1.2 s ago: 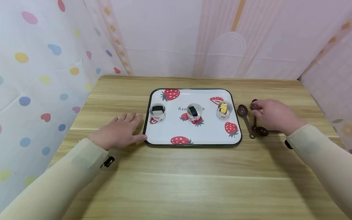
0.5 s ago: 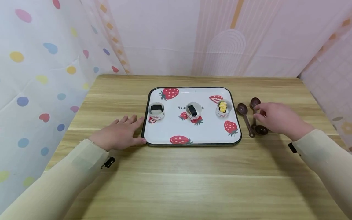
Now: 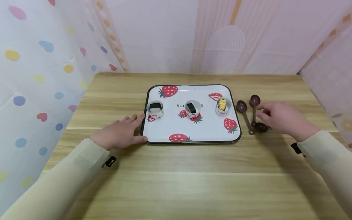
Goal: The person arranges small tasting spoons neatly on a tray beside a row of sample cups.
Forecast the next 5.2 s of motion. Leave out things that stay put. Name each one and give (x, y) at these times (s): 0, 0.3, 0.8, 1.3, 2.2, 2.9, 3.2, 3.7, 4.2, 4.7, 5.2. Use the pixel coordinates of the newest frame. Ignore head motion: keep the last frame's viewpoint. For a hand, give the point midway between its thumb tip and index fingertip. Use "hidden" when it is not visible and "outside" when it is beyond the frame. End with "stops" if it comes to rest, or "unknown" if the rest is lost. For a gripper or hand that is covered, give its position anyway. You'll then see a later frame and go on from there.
brown plastic spoon: (263, 128) (263, 128) (263, 128) (263, 128) (263, 128) (267, 127) (266, 126) (265, 106) (228, 97) (197, 100) (186, 103)
right hand: (246, 113) (248, 114) (241, 112) (241, 116) (253, 119) (270, 127) (271, 128) (262, 119) (225, 117) (194, 120) (180, 121)

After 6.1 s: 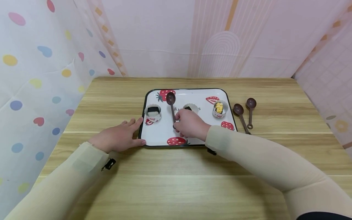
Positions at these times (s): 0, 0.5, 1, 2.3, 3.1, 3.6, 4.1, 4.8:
brown plastic spoon: (172, 108) (169, 110) (167, 111) stops
right hand: (167, 125) (164, 127) (163, 127) (165, 120) (228, 100) (228, 107) (228, 109) (229, 112)

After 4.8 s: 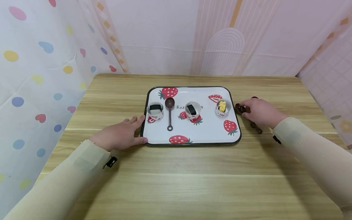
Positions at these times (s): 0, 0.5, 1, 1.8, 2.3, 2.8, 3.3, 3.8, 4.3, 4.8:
brown plastic spoon: (244, 114) (244, 113) (244, 113) (244, 113) (243, 112) (243, 112) (242, 109) (239, 107) (238, 101) (230, 100)
right hand: (232, 110) (234, 113) (234, 114) (234, 113) (234, 112) (233, 112) (233, 110) (230, 108) (229, 102) (223, 105)

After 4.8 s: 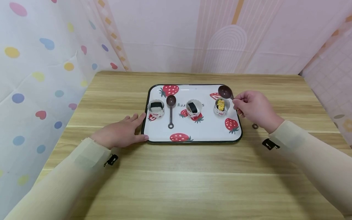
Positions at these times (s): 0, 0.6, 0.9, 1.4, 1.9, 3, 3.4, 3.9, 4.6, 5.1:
brown plastic spoon: (231, 98) (213, 98) (199, 102) (187, 106) (183, 108) (182, 109) (181, 111) stops
right hand: (225, 103) (208, 104) (195, 111) (182, 116) (177, 120) (176, 122) (175, 123) (175, 121) stops

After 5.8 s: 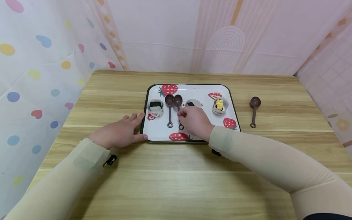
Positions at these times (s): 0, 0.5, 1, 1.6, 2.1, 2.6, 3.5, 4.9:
brown plastic spoon: (179, 110) (180, 110) (180, 111) (175, 115) (178, 112) (179, 107) (205, 102) (205, 113)
right hand: (170, 118) (171, 119) (171, 120) (173, 124) (174, 128) (172, 120) (198, 113) (212, 108)

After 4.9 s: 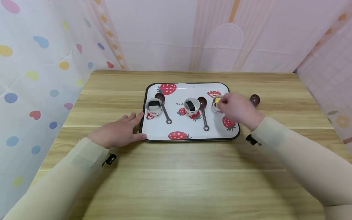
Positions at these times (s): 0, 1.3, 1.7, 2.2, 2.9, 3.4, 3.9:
brown plastic spoon: (255, 102) (255, 108) (253, 109) (236, 103) (230, 107) (229, 108) hidden
right hand: (211, 107) (245, 119) (243, 118) (228, 112) (221, 115) (220, 116) unknown

